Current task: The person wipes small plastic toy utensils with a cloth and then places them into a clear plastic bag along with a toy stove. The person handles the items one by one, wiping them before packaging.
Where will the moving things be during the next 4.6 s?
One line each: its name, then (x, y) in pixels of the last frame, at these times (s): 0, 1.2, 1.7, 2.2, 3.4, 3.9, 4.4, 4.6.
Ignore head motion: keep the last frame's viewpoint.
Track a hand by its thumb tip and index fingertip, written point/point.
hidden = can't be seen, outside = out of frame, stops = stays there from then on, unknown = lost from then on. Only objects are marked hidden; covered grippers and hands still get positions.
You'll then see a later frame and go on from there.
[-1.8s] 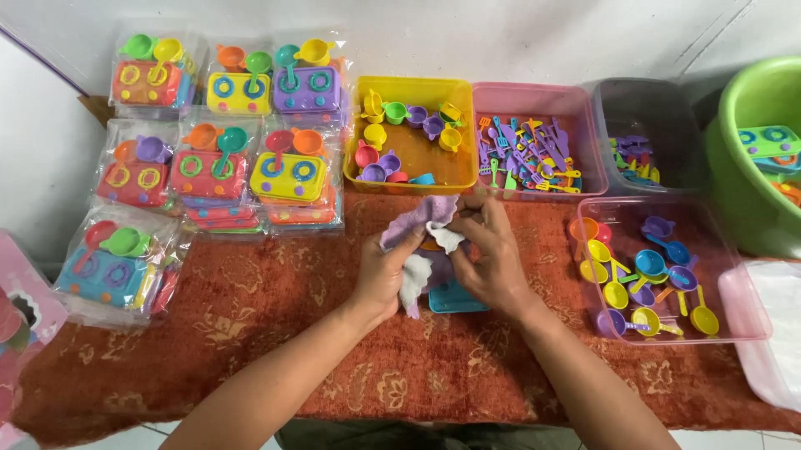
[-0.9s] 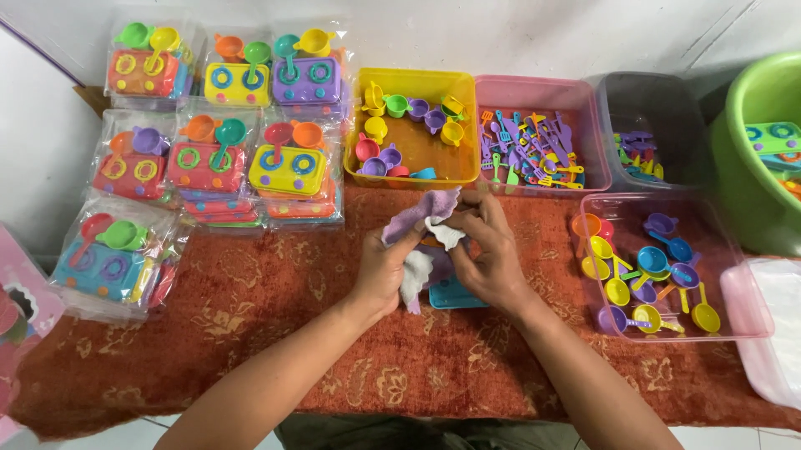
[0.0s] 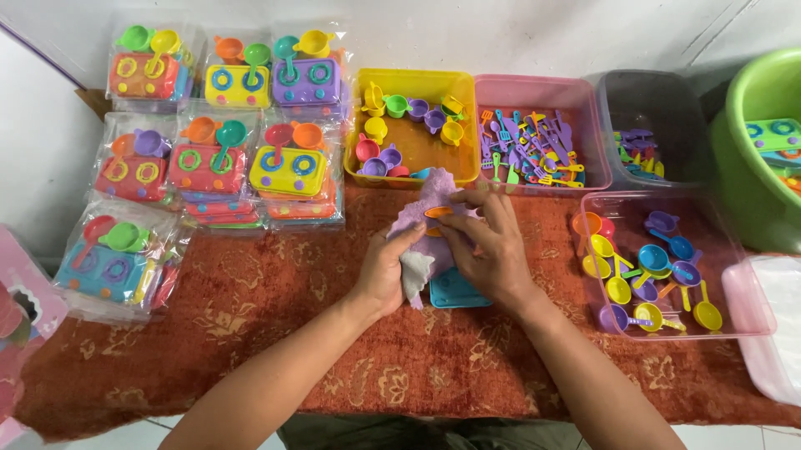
purple and white cloth: (422, 234) (418, 232) (421, 232) (425, 235) (406, 204) (417, 217) stops
pair of orange toy carrots: (437, 221) (430, 208) (433, 207) (433, 210) (452, 249) (465, 242) stops
left hand: (437, 214)/(425, 229) (445, 218)/(433, 210) (445, 218)/(434, 213) (436, 213)/(426, 236) (363, 190)/(395, 203) (378, 191)/(398, 186) stops
right hand: (441, 222)/(441, 216) (455, 231)/(446, 226) (469, 226)/(457, 215) (440, 229)/(430, 223) (460, 243)/(455, 231) (634, 129)/(632, 123) (599, 145)/(602, 135) (627, 120)/(627, 113)

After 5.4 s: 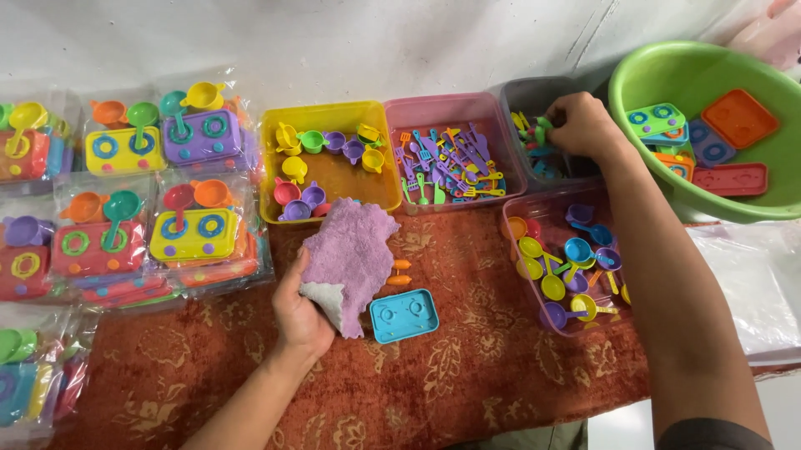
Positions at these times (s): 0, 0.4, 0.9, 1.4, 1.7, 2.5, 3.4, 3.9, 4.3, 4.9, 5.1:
pair of small yellow toy pieces: hidden hidden hidden (543, 133) (503, 136) (343, 267) (351, 270) (347, 269) (344, 269) (352, 257) (353, 253)
left hand: (304, 243)/(323, 235) (306, 243)/(326, 234) (304, 246)/(330, 235) (304, 244)/(326, 234) (299, 241)/(327, 233) (319, 254)/(348, 244) (328, 261)/(364, 249) stops
right hand: (543, 131)/(546, 123) (539, 121)/(546, 108) (536, 147)/(539, 135) (558, 124)/(557, 124) (516, 133)/(512, 128) (356, 275)/(345, 277) (364, 279)/(352, 279) (369, 284)/(349, 280) (368, 292)/(347, 290) (363, 281)/(344, 268) (364, 274)/(347, 261)

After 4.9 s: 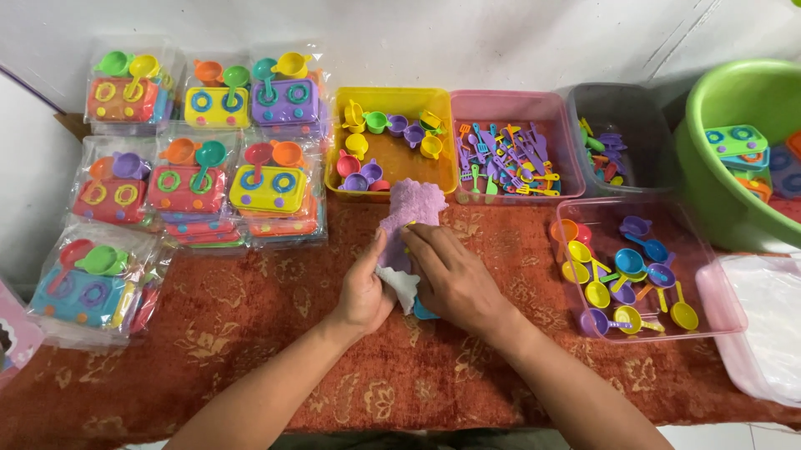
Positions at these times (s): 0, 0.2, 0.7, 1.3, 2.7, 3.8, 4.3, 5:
pair of small yellow toy pieces: (409, 226) (411, 223) (407, 226) (410, 224) (407, 226) (417, 219) (418, 220) (430, 235)
left hand: (380, 234)/(410, 226) (380, 230)/(415, 221) (380, 231)/(409, 224) (379, 229)/(413, 224) (382, 226)/(411, 229) (378, 219)/(414, 229) (383, 219)/(413, 233) (388, 215)/(419, 235)
right hand: (417, 251)/(401, 236) (418, 245)/(404, 230) (411, 253)/(399, 238) (410, 248)/(403, 236) (401, 249)/(395, 237) (423, 235)/(408, 227) (422, 238)/(407, 230) (432, 232)/(425, 220)

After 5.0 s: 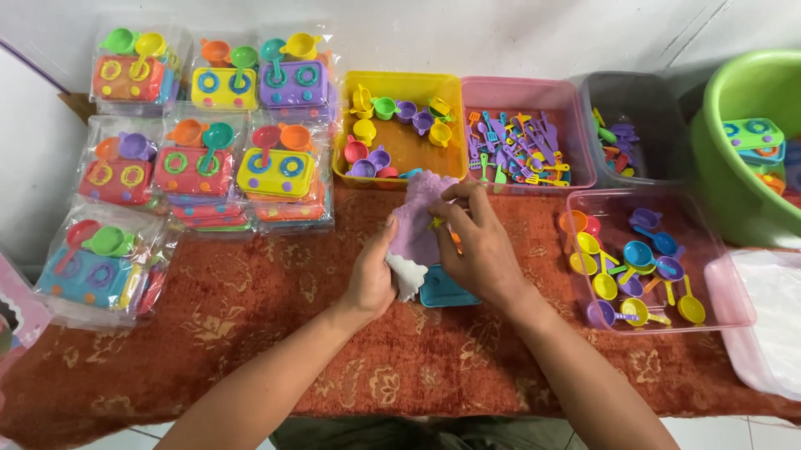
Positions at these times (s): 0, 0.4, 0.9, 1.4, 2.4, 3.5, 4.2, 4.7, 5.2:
purple and white cloth: (417, 228) (399, 220) (396, 217) (395, 220) (430, 242) (436, 249) stops
pair of small yellow toy pieces: (438, 222) (439, 251) (439, 251) (439, 251) hidden hidden hidden hidden hidden
green toy utensil set: (492, 171) (492, 171) (491, 147) (490, 125) (421, 220) (448, 244) (439, 246) (446, 256) (443, 270)
left hand: (397, 201)/(428, 221) (364, 195)/(388, 196) (359, 194)/(382, 189) (355, 191)/(383, 201) (416, 216)/(413, 222) (426, 239)/(437, 222) (418, 200)/(427, 227) (430, 238)/(435, 216) (431, 238)/(431, 218)
right hand: (440, 220)/(434, 207) (463, 224)/(465, 208) (485, 166)/(485, 154) (504, 126)/(514, 122) (454, 229)/(446, 225) (455, 226)/(464, 219) (457, 237)/(463, 233) (457, 238)/(463, 229) (444, 242)/(450, 228)

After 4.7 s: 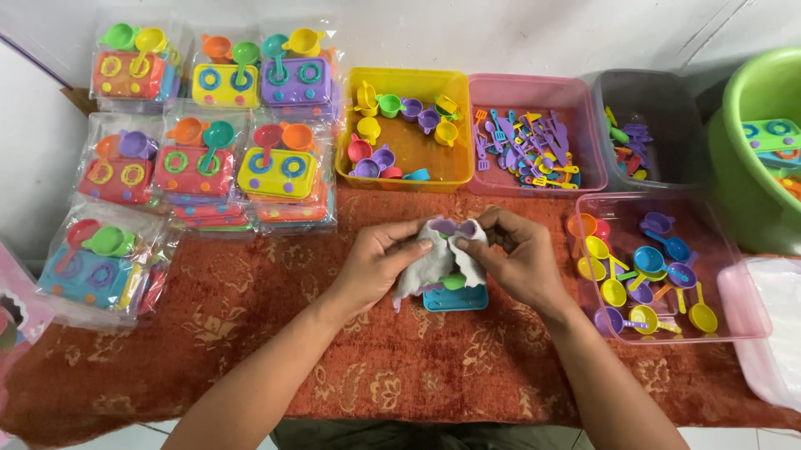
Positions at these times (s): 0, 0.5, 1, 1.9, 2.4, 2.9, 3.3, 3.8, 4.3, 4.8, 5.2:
purple and white cloth: (438, 256) (439, 255) (434, 256) (436, 246) (436, 248) (435, 235) stops
green toy utensil set: (451, 264) (447, 279) (436, 280) (445, 236) (440, 237) (428, 235) (435, 216) (442, 218) (441, 220) (436, 214) (430, 216)
left hand: (435, 244)/(440, 220) (435, 243)/(436, 223) (434, 240)/(427, 224) (438, 246)/(431, 231) (431, 243)/(424, 234) (423, 226)/(423, 229) (432, 235)/(426, 217) (434, 235)/(427, 209) (429, 240)/(426, 224) (427, 234)/(424, 231) (435, 237)/(429, 232)
right hand: (463, 244)/(469, 234) (449, 248)/(456, 233) (446, 240)/(447, 245) (453, 242)/(453, 242) (455, 244)/(456, 245) (444, 245)/(448, 240) (462, 225)/(458, 227) (451, 245)/(451, 230) (444, 243)/(447, 244) (455, 237)/(455, 253) (445, 239)/(448, 245)

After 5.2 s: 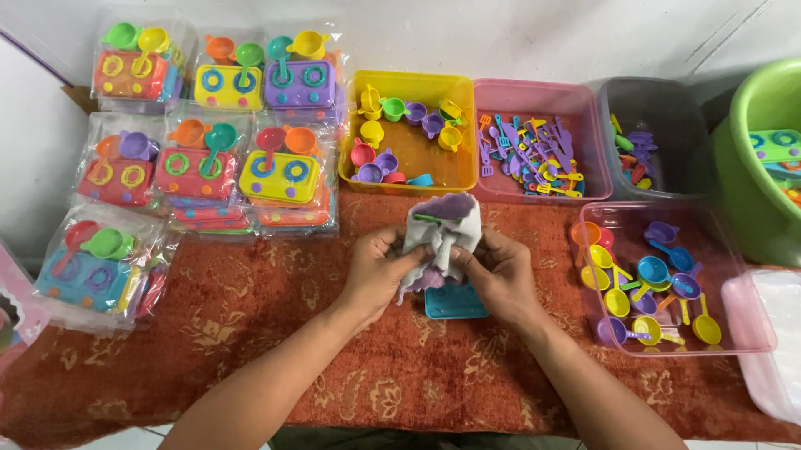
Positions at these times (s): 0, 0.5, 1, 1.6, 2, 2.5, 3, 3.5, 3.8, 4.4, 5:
purple and white cloth: (441, 239) (445, 246) (450, 244) (454, 245) (451, 251) (447, 253) (446, 252) (440, 255) (441, 257) (442, 261) (446, 266)
green toy utensil set: (431, 222) (447, 237) (454, 229) (440, 244) (437, 236) (440, 257) (448, 247) (449, 246) (453, 248) hidden hidden
left hand: (436, 244)/(429, 238) (440, 263)/(448, 238) (433, 250)/(428, 226) (436, 252)/(435, 256) (438, 245)/(436, 255) (440, 250)/(426, 259) (438, 246)/(421, 267) (427, 237)/(422, 267) (429, 236)/(432, 238) (430, 240)/(432, 242) (440, 241)/(436, 246)
right hand: (446, 246)/(449, 253) (445, 257)/(453, 238) (454, 247)/(455, 248) (459, 238)/(460, 248) (455, 245)/(457, 243) (463, 250)/(460, 256) (462, 245)/(457, 247) (449, 247)/(449, 231) (447, 250)/(446, 233) (450, 242)/(452, 243) (446, 253)/(458, 252)

